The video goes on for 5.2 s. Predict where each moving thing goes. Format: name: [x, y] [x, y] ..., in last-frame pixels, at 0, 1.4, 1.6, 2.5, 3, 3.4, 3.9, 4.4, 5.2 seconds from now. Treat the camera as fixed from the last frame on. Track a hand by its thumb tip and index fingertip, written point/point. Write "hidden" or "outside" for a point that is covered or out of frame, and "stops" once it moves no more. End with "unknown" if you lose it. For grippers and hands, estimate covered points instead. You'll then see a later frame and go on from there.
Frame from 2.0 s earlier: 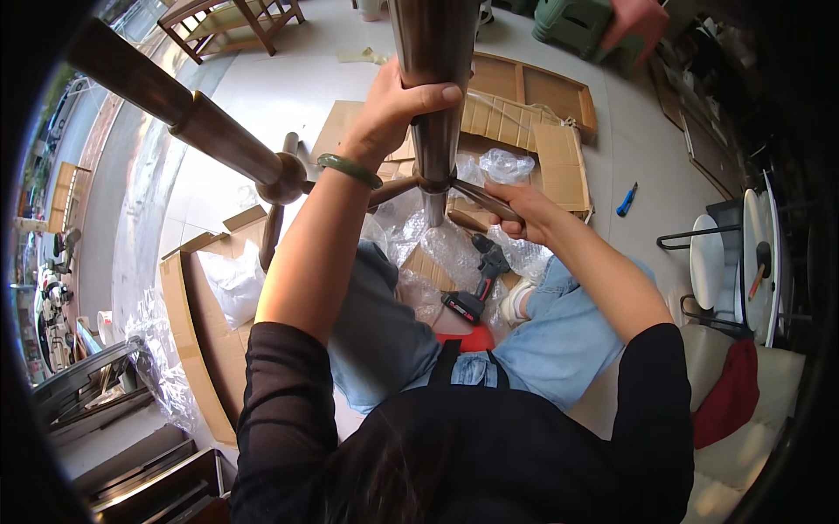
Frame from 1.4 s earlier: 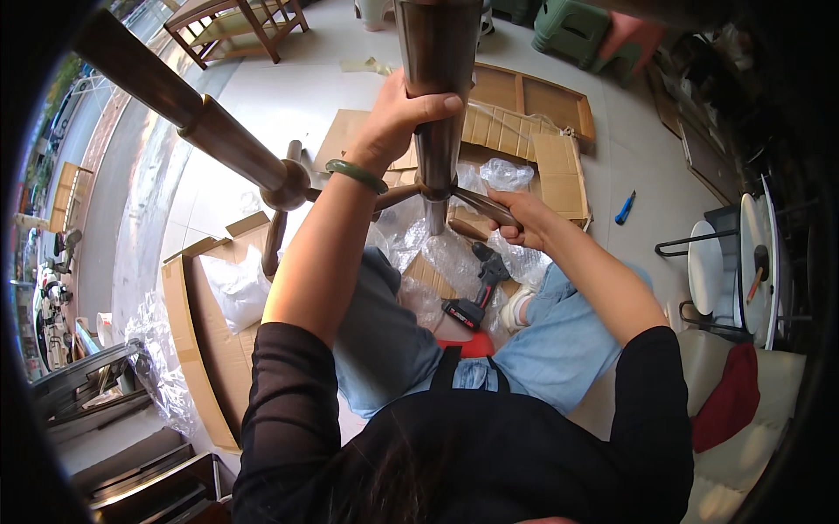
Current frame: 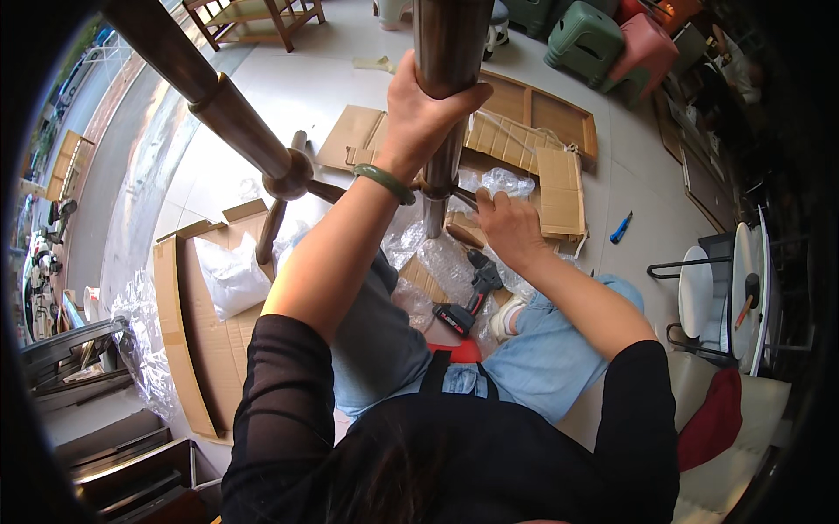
dark wooden coat rack pole: [446, 111] [465, 119] [465, 121] [484, 105] [484, 110] [478, 102] [471, 91] [446, 82] [455, 97]
tapered wooden peg: [480, 207] [492, 204] [492, 207] [500, 209] [497, 212] [494, 217] [488, 210] [472, 214] [470, 218]
left hand: [490, 91]/[454, 69] [518, 103]/[481, 67] [522, 102]/[483, 67] [538, 104]/[498, 66] [543, 117]/[512, 70] [528, 109]/[505, 68] [518, 91]/[466, 46] [487, 86]/[450, 64] [492, 88]/[458, 63]
right hand: [473, 211]/[486, 198] [487, 208]/[496, 193] [483, 212]/[484, 192] [490, 210]/[495, 195] [490, 219]/[496, 196] [489, 206]/[491, 210] [483, 194]/[480, 208] [465, 198]/[463, 217] [463, 216]/[469, 205]

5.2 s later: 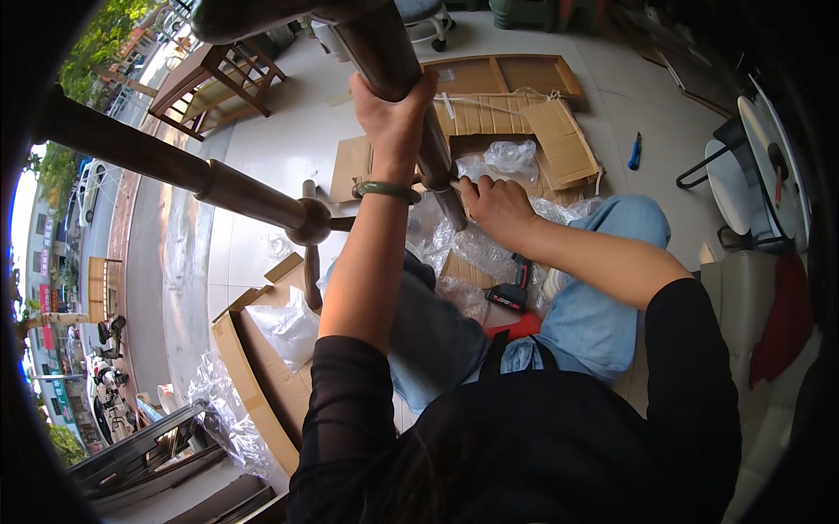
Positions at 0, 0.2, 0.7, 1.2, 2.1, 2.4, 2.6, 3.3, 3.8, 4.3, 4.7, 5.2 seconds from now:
dark wooden coat rack pole: [404, 98] [403, 99] [410, 101] [421, 104] [453, 93] [450, 92] [452, 89] [455, 89] [439, 96] [445, 94] [440, 100] [432, 104]
tapered wooden peg: [477, 198] [481, 195] [478, 201] [479, 203] [493, 217] [506, 202] [492, 209] [483, 219] [466, 228] [469, 230] [479, 227] [471, 232]
left hand: [430, 75]/[392, 68] [435, 74]/[395, 69] [445, 79]/[405, 70] [454, 80]/[411, 72] [416, 136]/[410, 123] [454, 196]/[483, 194] [471, 180]/[489, 188] [464, 194]/[476, 202] [453, 207]/[474, 210] [463, 197]/[472, 218] [453, 200]/[469, 197] [461, 196]/[471, 209]
right hand: [469, 198]/[471, 186] [469, 189]/[471, 188] [469, 205]/[471, 193] [471, 195]/[471, 200] [446, 108]/[419, 53] [429, 93]/[421, 73] [424, 91]/[424, 65] [422, 98]/[437, 68] [404, 114]/[426, 78] [412, 109]/[432, 73] [409, 119]/[426, 77] [398, 127]/[422, 81]

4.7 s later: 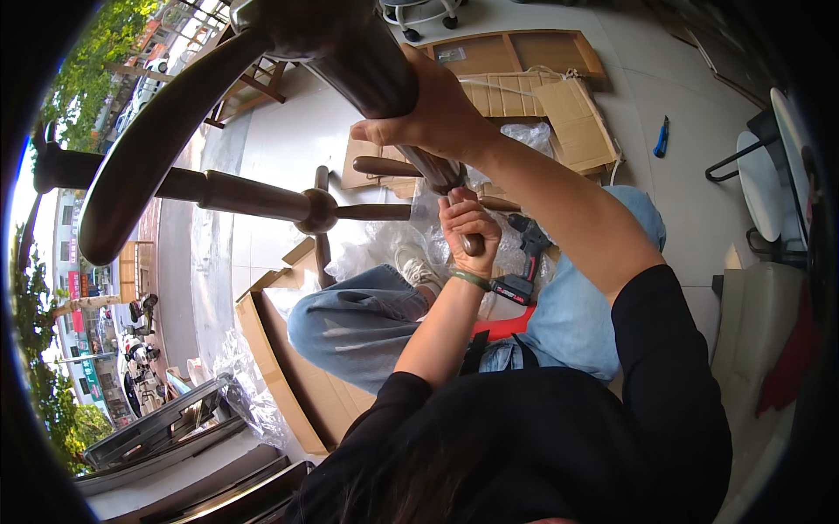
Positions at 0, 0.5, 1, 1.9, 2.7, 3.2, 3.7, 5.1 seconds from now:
dark wooden coat rack pole: [393, 107] [385, 113] [388, 118] [383, 106] [387, 112] [394, 105] [417, 95] [419, 92]
left hand: [441, 196]/[455, 194] [451, 192]/[459, 205] [467, 197]/[467, 212] [440, 216]/[468, 206] [466, 198]/[466, 210] [454, 188]/[458, 203] [450, 189]/[463, 196] [455, 191]/[466, 202]
right hand: [357, 136]/[380, 83] [347, 145]/[374, 88] [348, 144]/[375, 84] [347, 141]/[373, 76] [351, 143]/[378, 80] [359, 139]/[386, 73] [376, 117]/[402, 68] [386, 125]/[401, 86]

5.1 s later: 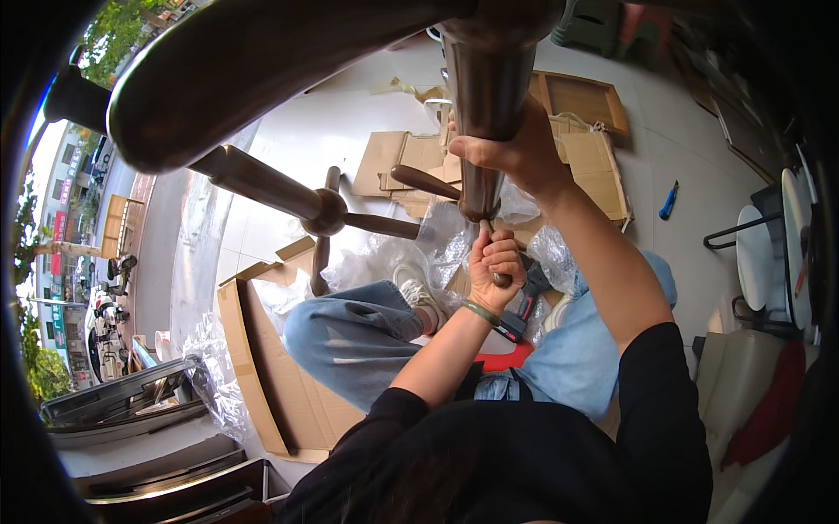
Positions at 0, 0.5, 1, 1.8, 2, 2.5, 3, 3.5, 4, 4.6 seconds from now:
dark wooden coat rack pole: [488, 124] [465, 146] [461, 138] [475, 128] [486, 133] [488, 121] [502, 121] [498, 133] [498, 135] [482, 141]
left hand: [481, 225]/[490, 237] [501, 241]/[496, 254] [493, 231]/[490, 247] [489, 219]/[486, 238] [499, 232]/[494, 243] [482, 213]/[484, 233] [498, 217]/[489, 231] [501, 227]/[495, 237] [501, 230]/[494, 240] [417, 170]/[422, 184]
right hand: [450, 149]/[468, 112] [426, 169]/[450, 121] [421, 163]/[445, 115] [435, 144]/[460, 110] [443, 142]/[472, 110] [450, 133]/[471, 103] [462, 127]/[488, 100] [456, 142]/[483, 105] [454, 146]/[481, 105] [442, 156]/[468, 109]

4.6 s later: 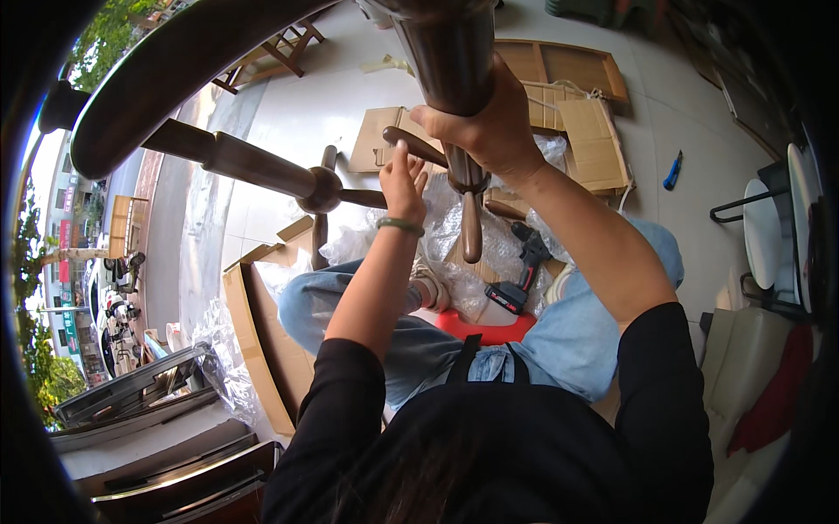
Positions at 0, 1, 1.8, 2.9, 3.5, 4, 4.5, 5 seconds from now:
dark wooden coat rack pole: [456, 102] [376, 89] [328, 105] [328, 102] [350, 95] [364, 88] [369, 88] [383, 86]
tapered wooden peg: [472, 228] [415, 201] [381, 146] [359, 189] [361, 182] [365, 183] [369, 182] [378, 177]
tapered wooden peg: [506, 211] [506, 211] [501, 200] [453, 165] [461, 166] [475, 171] [481, 173] [489, 178]
left hand: [404, 141]/[412, 154] [396, 78]/[384, 47] [271, 103]/[290, 63] [299, 83]/[317, 63] [333, 71]/[348, 50] [353, 62]/[371, 45] [362, 64]/[377, 46] [378, 62]/[393, 43]
right hand: [414, 119]/[441, 73] [443, 51]/[423, 74] [493, 197]/[495, 188] [458, 167]/[472, 152] [476, 181]/[468, 177] [477, 175]/[492, 156] [479, 161]/[495, 174] [486, 167]/[492, 183]

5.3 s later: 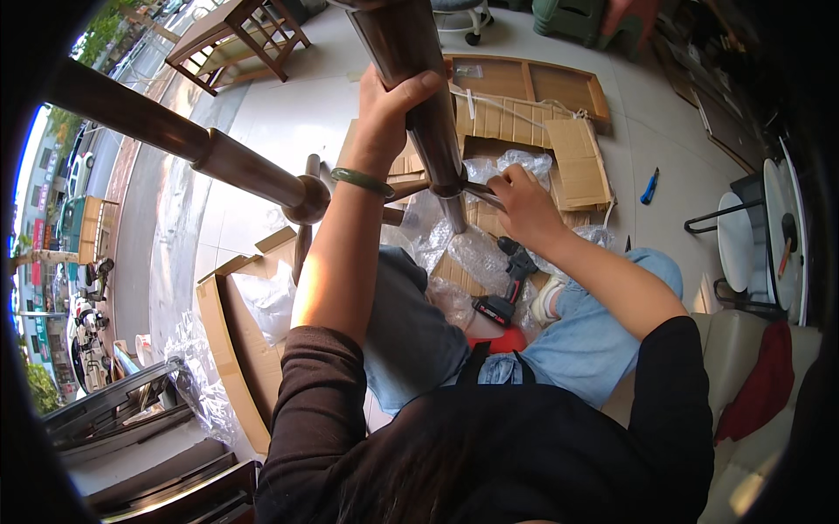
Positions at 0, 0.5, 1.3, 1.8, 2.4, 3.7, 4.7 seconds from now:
dark wooden coat rack pole: [425, 102] [428, 104] [420, 101] [422, 99] [420, 89] [443, 93] [438, 89]
tapered wooden peg: [404, 190] [407, 189] [406, 186] [408, 186] [429, 184] hidden hidden
tapered wooden peg: [490, 196] [492, 194] [489, 199] [489, 201] [484, 202] [497, 212] [501, 207]
left hand: [431, 76]/[435, 56] [437, 79]/[441, 58] [433, 83]/[437, 61] [432, 83]/[429, 62] [449, 62]/[387, 50] [488, 72]/[416, 47] [483, 69]/[410, 42]
right hand: [493, 203]/[495, 182] [494, 196]/[498, 190] [489, 199]/[494, 197] [486, 211]/[495, 201] [480, 204]/[483, 203] [492, 202]/[493, 199] [496, 190]/[489, 207]

